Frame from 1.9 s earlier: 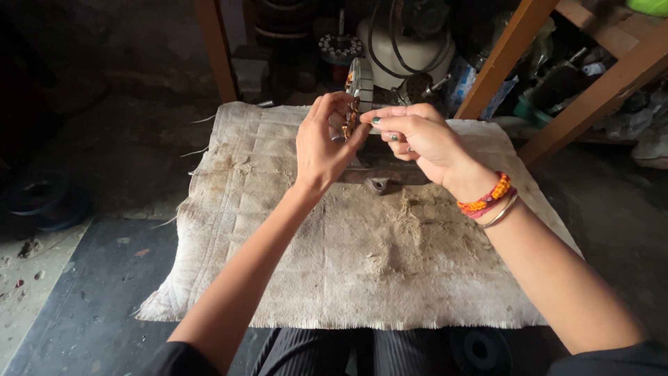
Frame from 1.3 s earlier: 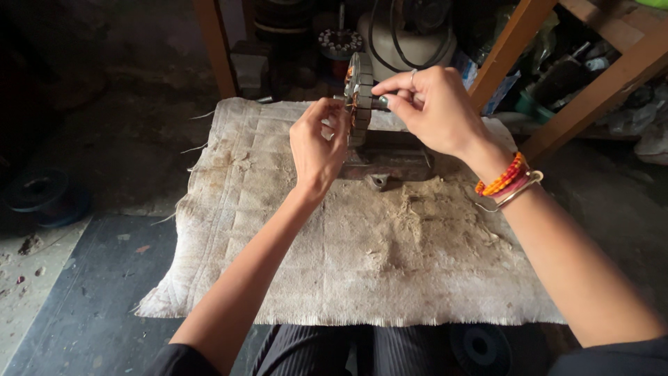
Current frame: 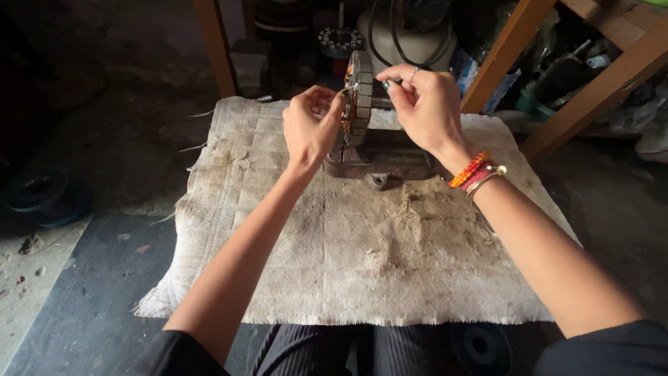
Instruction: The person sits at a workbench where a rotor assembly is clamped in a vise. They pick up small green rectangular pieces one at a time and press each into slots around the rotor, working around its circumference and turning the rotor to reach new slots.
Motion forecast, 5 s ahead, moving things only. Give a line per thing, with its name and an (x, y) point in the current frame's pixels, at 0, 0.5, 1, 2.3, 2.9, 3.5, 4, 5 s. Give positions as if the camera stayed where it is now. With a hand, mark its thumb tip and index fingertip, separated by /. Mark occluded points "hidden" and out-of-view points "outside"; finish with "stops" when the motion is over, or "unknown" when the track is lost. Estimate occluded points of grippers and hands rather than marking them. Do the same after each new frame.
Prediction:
left hand: (340, 95)/(336, 102) (343, 98)/(341, 99) (348, 124)/(345, 96) (344, 115)/(344, 106) (347, 108)/(346, 103) (359, 127)/(359, 120) (339, 112)/(338, 102) (345, 97)/(343, 92)
right hand: (390, 83)/(381, 76) (400, 103)/(387, 96) (390, 116)/(379, 113) (359, 115)/(350, 106) (383, 95)/(375, 90) (393, 102)/(386, 96) (391, 101)/(382, 94) (390, 119)/(382, 109)

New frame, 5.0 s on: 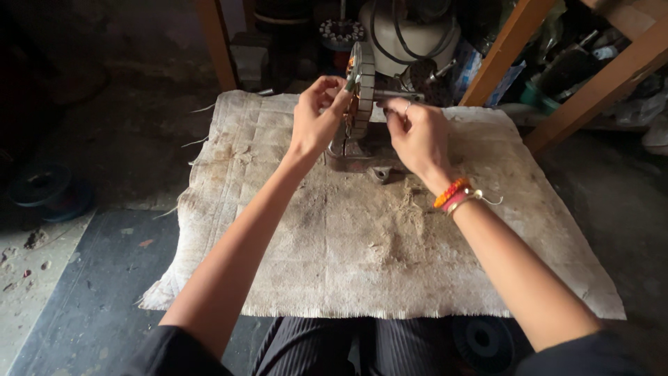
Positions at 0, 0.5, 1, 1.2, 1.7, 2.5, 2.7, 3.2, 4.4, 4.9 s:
slotted metal rotor with copper coils: (360, 89) (360, 87) (360, 63) (360, 88) (360, 89) (361, 82) (359, 67) (361, 89) stops
left hand: (346, 90)/(345, 85) (361, 124)/(351, 87) (352, 96)/(347, 87) (342, 88)/(342, 82) (348, 85)/(351, 74) (361, 112)/(346, 84) (349, 99)/(342, 89) (350, 82)/(350, 79) (347, 90)/(348, 92) (352, 87)/(351, 83)
right hand: (392, 112)/(384, 102) (379, 107)/(374, 102) (363, 88)/(356, 87) (378, 70)/(370, 65) (395, 105)/(382, 99) (364, 114)/(355, 102) (364, 103)/(352, 99) (391, 85)/(383, 82) (375, 72)/(365, 68) (389, 92)/(381, 87)

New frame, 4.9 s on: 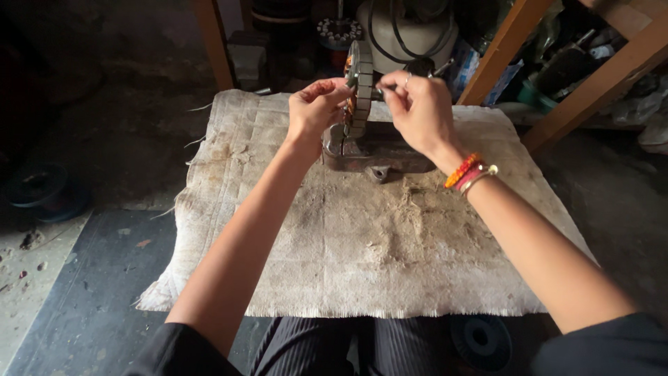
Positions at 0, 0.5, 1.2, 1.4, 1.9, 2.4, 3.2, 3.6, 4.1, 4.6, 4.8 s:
slotted metal rotor with copper coils: (359, 88) (358, 86) (359, 72) (358, 57) (359, 88) stops
left hand: (350, 86)/(349, 82) (347, 118)/(346, 89) (358, 109)/(346, 85) (354, 105)/(344, 86) (338, 94)/(338, 90) (350, 79)/(349, 74) (363, 112)/(350, 86) (349, 97)/(345, 95) (350, 83)/(350, 86) (337, 101)/(338, 91) (352, 117)/(349, 94)
right hand: (387, 91)/(379, 86) (381, 106)/(374, 102) (354, 108)/(347, 113) (355, 97)/(341, 91) (387, 75)/(377, 69) (402, 87)/(389, 83) (370, 108)/(362, 103) (377, 87)/(368, 84) (386, 71)/(380, 67) (388, 107)/(380, 99) (381, 105)/(374, 98)

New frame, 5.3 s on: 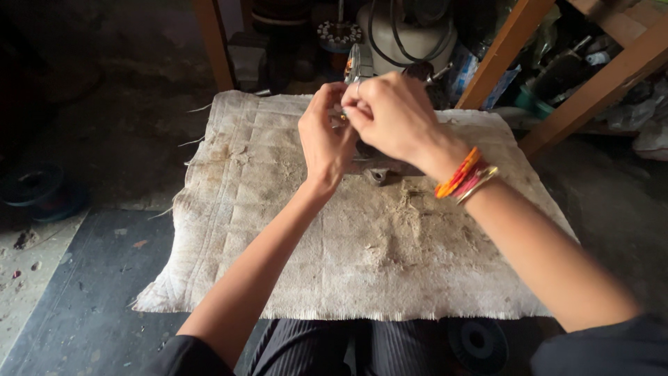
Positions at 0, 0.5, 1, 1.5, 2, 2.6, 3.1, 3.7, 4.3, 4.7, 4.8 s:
slotted metal rotor with copper coils: (359, 67) (358, 90) stops
left hand: (350, 107)/(344, 88) (345, 90)/(344, 91) (343, 81)/(341, 84) (336, 112)/(339, 102) (358, 182)/(352, 152) (361, 181)/(355, 144) (363, 187)/(358, 153) (360, 183)/(351, 152) (363, 193)/(356, 165) (368, 200)/(361, 170) (367, 200)/(360, 170)
right hand: (354, 109)/(351, 116) (383, 74)/(376, 67) (388, 78)/(381, 72) (391, 129)/(383, 121) (392, 169)/(382, 144) (386, 161)/(388, 127) (386, 169)/(390, 132) (383, 169)/(382, 134) (391, 179)/(391, 152) (396, 184)/(396, 158) (396, 185)/(395, 160)

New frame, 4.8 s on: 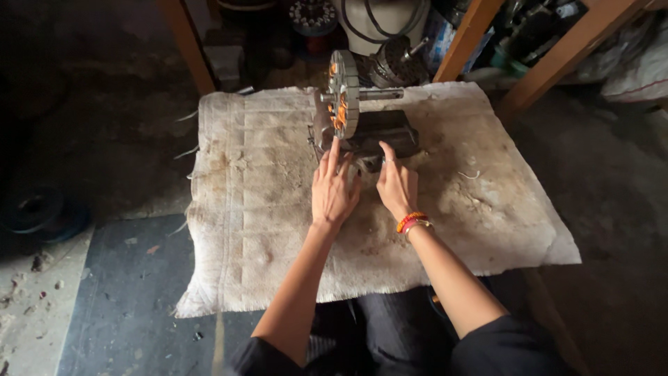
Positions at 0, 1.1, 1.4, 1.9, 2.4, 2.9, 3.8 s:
left hand: (359, 178)/(349, 151) (360, 144)/(361, 142) (366, 155)/(365, 151) (380, 172)/(380, 167) (323, 152)/(321, 129) (329, 127)/(324, 105) (327, 130)/(326, 128)
right hand: (385, 160)/(381, 136) (358, 188)/(363, 168) (372, 147)/(366, 111) (367, 120)/(362, 111) (358, 125)/(352, 119) (326, 132)/(319, 122) (358, 96)/(354, 92)

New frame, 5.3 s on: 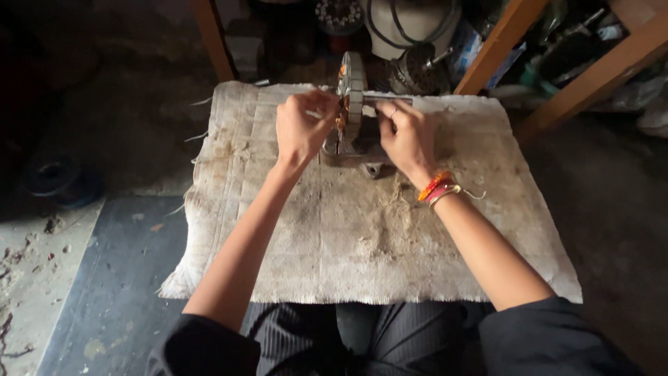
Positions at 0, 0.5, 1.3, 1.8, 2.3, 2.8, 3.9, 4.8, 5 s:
left hand: (333, 106)/(333, 98) (329, 126)/(333, 102) (349, 119)/(339, 99) (341, 99)/(339, 93) (344, 96)/(345, 93) (332, 111)/(334, 98) (332, 108)/(330, 104) (336, 147)/(335, 130) (345, 168)/(333, 146)
right hand: (383, 116)/(376, 107) (375, 129)/(368, 121) (344, 118)/(343, 115) (379, 88)/(374, 79) (375, 91)/(373, 85) (378, 122)/(372, 116) (359, 104)/(352, 103) (377, 154)/(369, 135) (374, 176)/(360, 151)

